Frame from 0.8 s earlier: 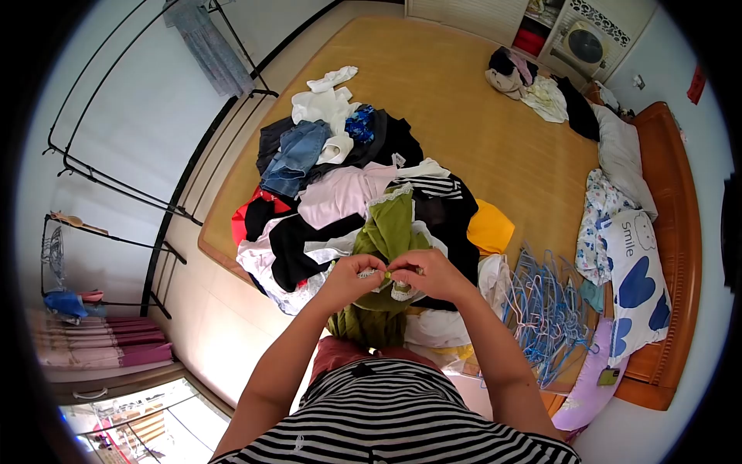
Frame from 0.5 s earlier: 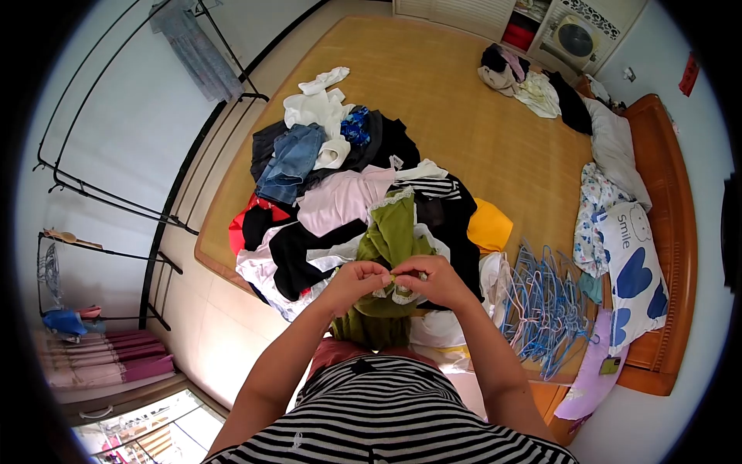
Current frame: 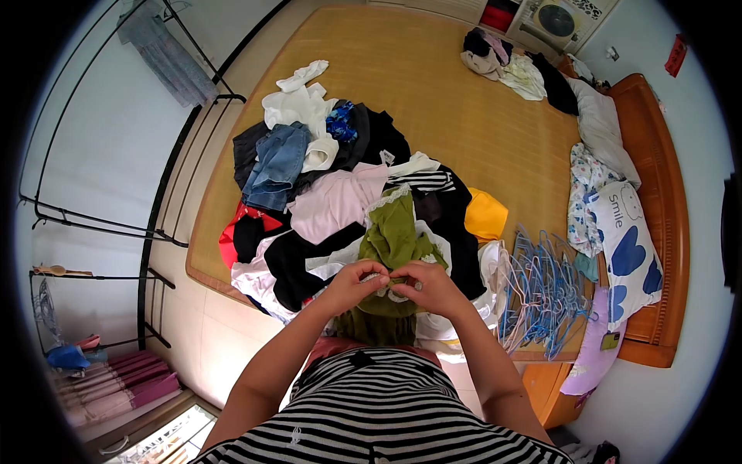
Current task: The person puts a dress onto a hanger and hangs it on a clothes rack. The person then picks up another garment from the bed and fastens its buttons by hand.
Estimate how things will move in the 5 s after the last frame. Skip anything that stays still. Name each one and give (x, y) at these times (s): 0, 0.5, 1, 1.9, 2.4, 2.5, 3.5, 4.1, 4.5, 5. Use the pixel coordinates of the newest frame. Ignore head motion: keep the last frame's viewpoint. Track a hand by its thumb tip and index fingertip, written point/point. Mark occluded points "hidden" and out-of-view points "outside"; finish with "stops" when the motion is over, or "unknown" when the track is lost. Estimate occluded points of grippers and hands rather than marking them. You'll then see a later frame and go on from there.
left hand: (386, 282)/(388, 280) (389, 273)/(389, 266) (390, 274)/(392, 268) (393, 274)/(395, 269) (395, 272)/(397, 266) (395, 271)/(397, 266) (394, 271)/(396, 266) (369, 269)/(369, 262) (380, 226)/(389, 216) (385, 226)/(395, 212)
right hand: (396, 288)/(394, 277) (399, 272)/(400, 261) (402, 277)/(404, 266) (404, 276)/(404, 268) (406, 274)/(405, 265) (405, 273)/(405, 265) (405, 269)/(408, 266) (430, 264)/(429, 257) (446, 234)/(444, 226) (437, 264)/(442, 243)

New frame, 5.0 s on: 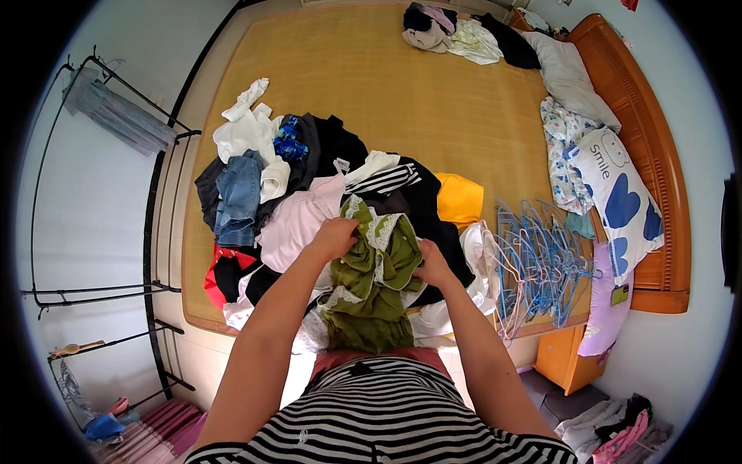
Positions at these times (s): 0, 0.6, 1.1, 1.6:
green dress with white lace trim: (374, 275) (367, 270) (352, 248) (358, 241)
left hand: (350, 241)/(358, 224) (262, 225)/(261, 222) (218, 191)/(218, 189) (280, 202)/(280, 190)
right hand: (414, 266)/(415, 243) (454, 210)/(456, 204) (419, 134)/(435, 147) (420, 141)/(433, 152)

